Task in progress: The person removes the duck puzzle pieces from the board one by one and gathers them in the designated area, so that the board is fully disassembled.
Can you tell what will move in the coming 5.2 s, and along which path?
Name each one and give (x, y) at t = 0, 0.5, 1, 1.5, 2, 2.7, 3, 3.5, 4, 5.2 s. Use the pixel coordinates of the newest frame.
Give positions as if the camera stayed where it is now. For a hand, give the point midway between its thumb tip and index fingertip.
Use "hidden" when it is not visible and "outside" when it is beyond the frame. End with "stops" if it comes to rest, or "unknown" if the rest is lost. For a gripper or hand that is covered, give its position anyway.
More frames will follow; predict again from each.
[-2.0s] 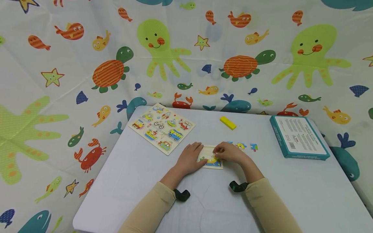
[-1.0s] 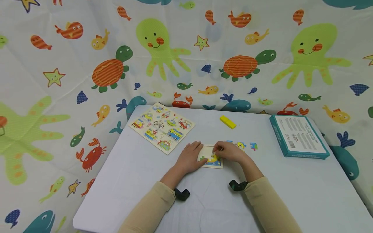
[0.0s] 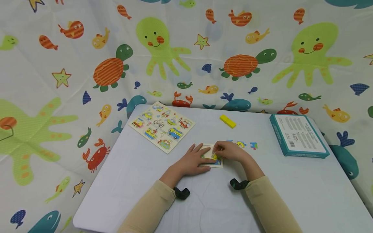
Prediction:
yellow and pink duck puzzle edge piece: (216, 155) (227, 151) (247, 149) (253, 153) stops
left hand: (210, 166) (210, 165) (208, 158) (205, 155) unknown
right hand: (212, 153) (224, 148) (244, 146) (250, 150) (249, 151) (250, 152) (249, 149) (230, 146) (209, 152) (201, 158)

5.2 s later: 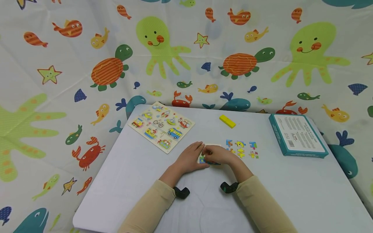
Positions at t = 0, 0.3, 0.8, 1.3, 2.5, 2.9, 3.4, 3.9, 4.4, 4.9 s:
blue and green puzzle corner piece: (202, 159) (202, 159) (202, 158) (208, 157) (231, 161) stops
right hand: (201, 157) (201, 156) (201, 155) (207, 152) (229, 157) (229, 157) (228, 156) (217, 154) (205, 157) (204, 160)

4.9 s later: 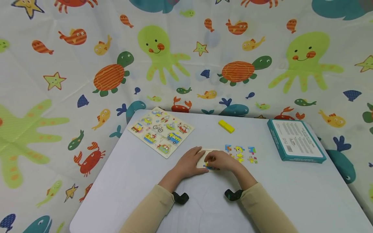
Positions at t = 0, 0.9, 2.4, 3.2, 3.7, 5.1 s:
yellow and blue duck puzzle edge piece: (209, 166) (209, 165) (234, 159) (242, 167) stops
right hand: (203, 164) (204, 164) (231, 158) (238, 164) (238, 164) (214, 159)

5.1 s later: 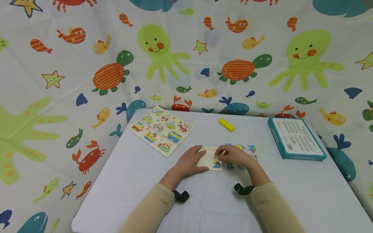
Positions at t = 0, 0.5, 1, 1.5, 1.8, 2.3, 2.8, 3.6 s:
blue and yellow puzzle corner piece: (216, 164) (216, 165) (216, 165) (216, 164) (216, 164) (219, 162) (237, 158) hidden
right hand: (214, 158) (211, 161) (210, 162) (211, 160) (212, 160) (216, 158) (233, 153) unknown

